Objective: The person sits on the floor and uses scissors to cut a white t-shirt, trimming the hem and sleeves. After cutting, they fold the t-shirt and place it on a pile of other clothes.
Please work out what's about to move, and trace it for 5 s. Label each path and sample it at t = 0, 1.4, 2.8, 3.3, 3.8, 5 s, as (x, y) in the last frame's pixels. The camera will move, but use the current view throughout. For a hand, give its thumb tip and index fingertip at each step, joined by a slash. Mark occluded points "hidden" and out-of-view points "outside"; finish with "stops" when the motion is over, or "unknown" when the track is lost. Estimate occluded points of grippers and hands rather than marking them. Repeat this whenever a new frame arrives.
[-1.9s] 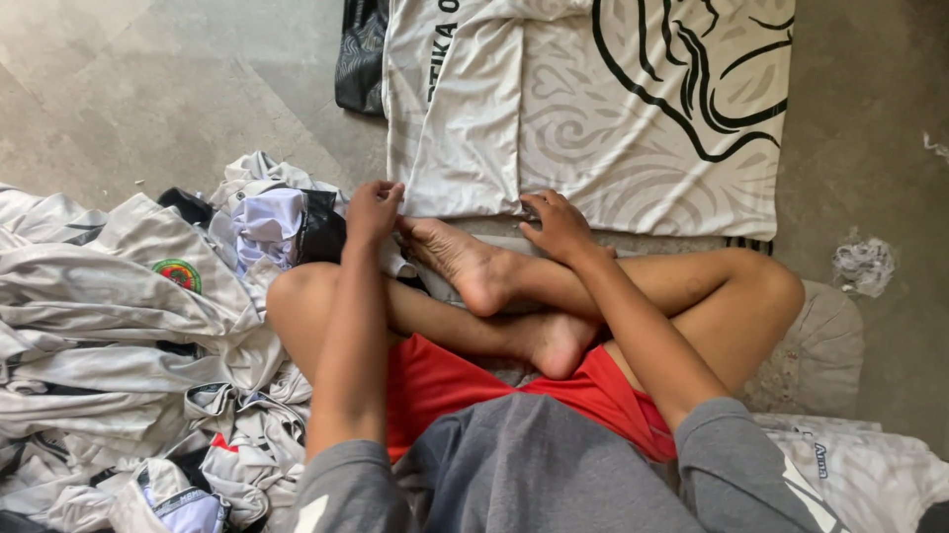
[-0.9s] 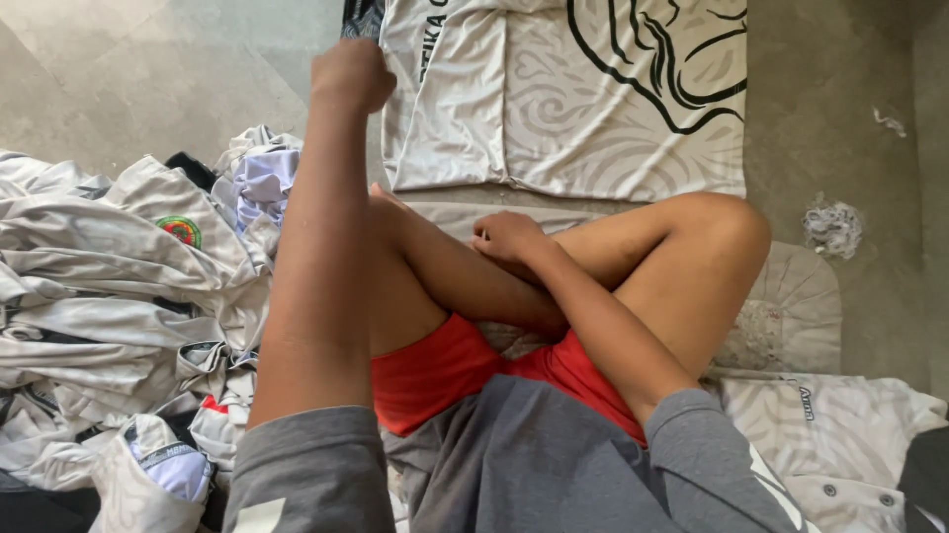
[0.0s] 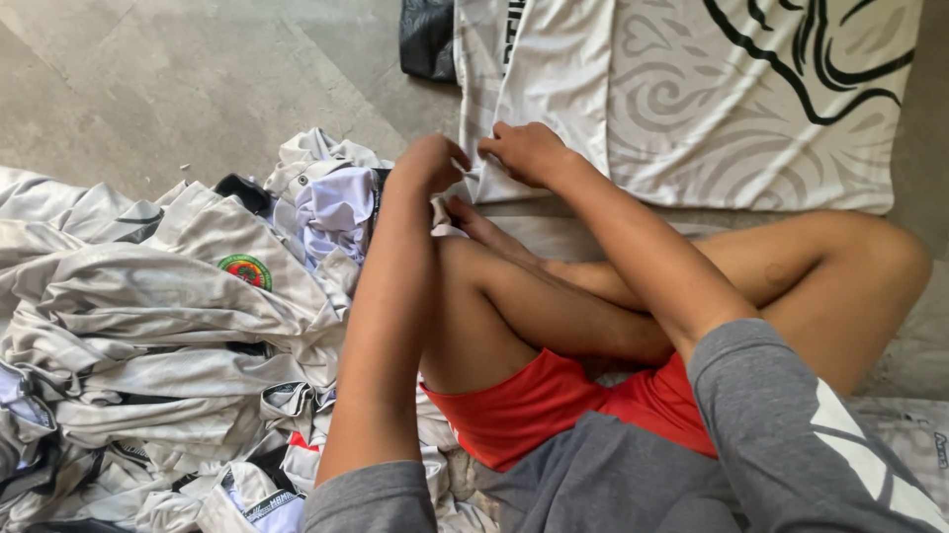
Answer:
white printed "KARTIKA 05" t-shirt: (675, 62) (684, 40) (714, 33) (697, 9) (663, 18) (731, 26)
left hand: (461, 174)/(471, 169) (471, 162)/(458, 156) (470, 166)/(463, 160) (557, 140)/(549, 129) (555, 139)/(532, 106) (560, 145)/(544, 140)
right hand: (511, 155)/(486, 153) (608, 206)/(612, 193) (603, 203)/(607, 193) (656, 78)/(664, 59) outside (830, 155)/(846, 138)

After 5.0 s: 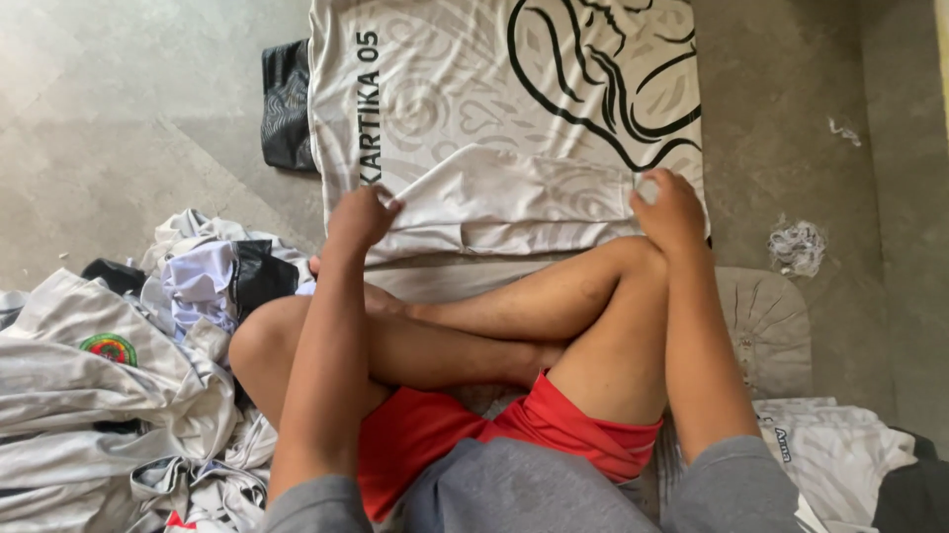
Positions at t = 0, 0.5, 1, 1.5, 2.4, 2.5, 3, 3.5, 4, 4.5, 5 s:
white printed "KARTIKA 05" t-shirt: (507, 101) (507, 105) (493, 104) (477, 114) (474, 101) (473, 96) (463, 96) (469, 98) (472, 97) (472, 104) (479, 98)
left hand: (401, 205)/(392, 201) (431, 200)/(402, 155) (400, 211)/(366, 155) (425, 224)/(417, 206) (405, 193)/(362, 145) (401, 188)/(357, 135) (395, 173)/(357, 130) (457, 235)/(456, 222) (506, 242)/(517, 215) (510, 240)/(523, 219) (498, 228)/(503, 215)
right hand: (629, 193)/(643, 178) (562, 193)/(609, 150) (554, 210)/(588, 158) (584, 209)/(602, 192) (559, 192)/(620, 145) (556, 182)/(617, 132) (563, 154)/(603, 120) (634, 185)/(640, 173) (682, 198)/(682, 203) (654, 208)/(660, 203) (667, 177)/(669, 167)

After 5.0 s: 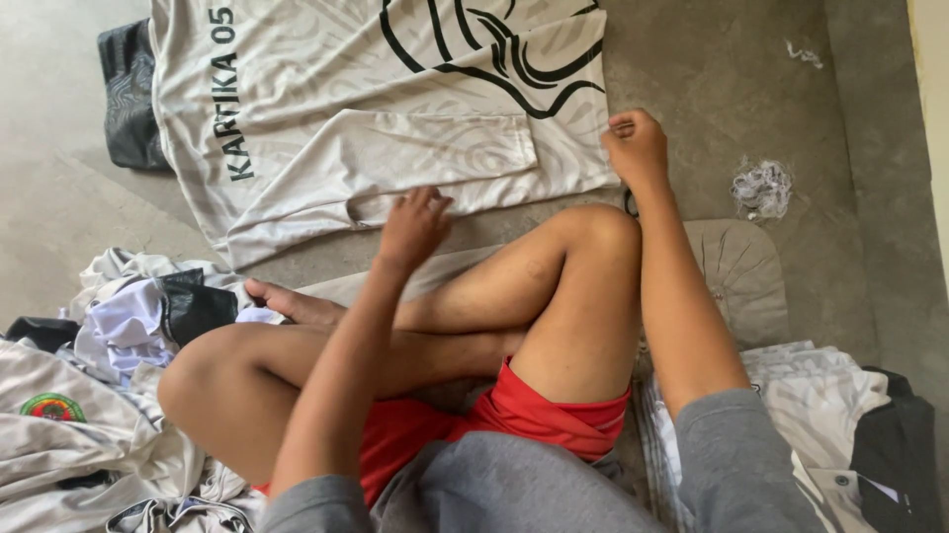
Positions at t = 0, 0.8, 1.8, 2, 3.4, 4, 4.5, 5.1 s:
left hand: (443, 217)/(446, 202) (286, 206)/(277, 193) (340, 226)/(339, 224) (337, 222)/(337, 220) (386, 233)/(388, 229) stops
right hand: (610, 138)/(612, 126) (531, 156)/(538, 155) (560, 154)/(562, 144) (563, 160)/(563, 159) (518, 212)/(519, 194) (530, 220)/(525, 218) (520, 231)/(521, 210) (523, 228)/(521, 210)

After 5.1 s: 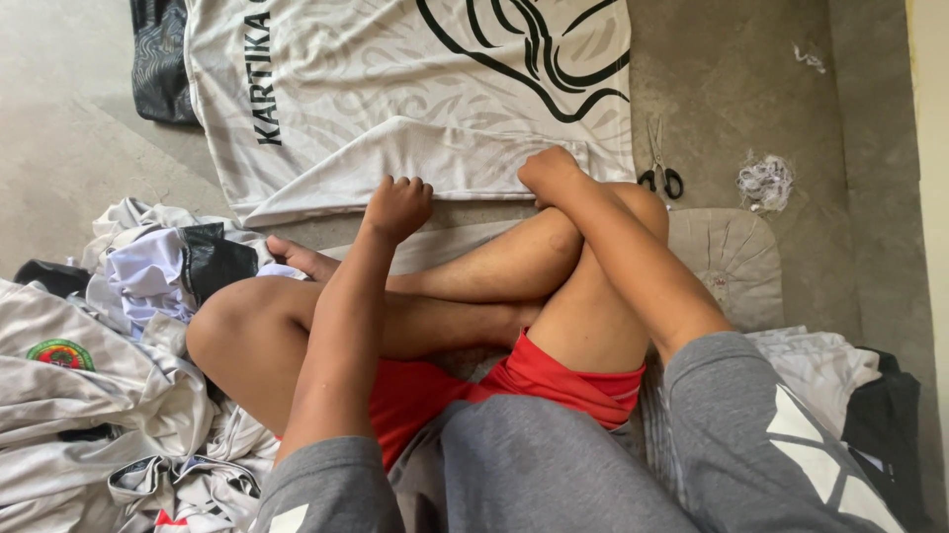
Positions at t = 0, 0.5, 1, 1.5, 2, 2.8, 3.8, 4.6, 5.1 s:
white printed "KARTIKA 05" t-shirt: (415, 67) (407, 59) (411, 53) (419, 62) (421, 66) (421, 66) (422, 68) (435, 65) (442, 69)
left hand: (412, 205)/(414, 203) (423, 199)/(419, 185) (426, 210)/(418, 195) (422, 212)/(419, 190) (415, 220)/(409, 188) (366, 203)/(364, 187) (349, 208)/(343, 194) (333, 150)/(326, 138) (350, 154)/(336, 163)
right hand: (542, 204)/(541, 187) (549, 204)/(547, 190) (543, 197)/(542, 190) (542, 199)/(545, 185) (545, 191)/(546, 179) (549, 197)/(555, 190) (547, 192)/(555, 183) (576, 139)/(569, 131) (580, 146)/(580, 155)

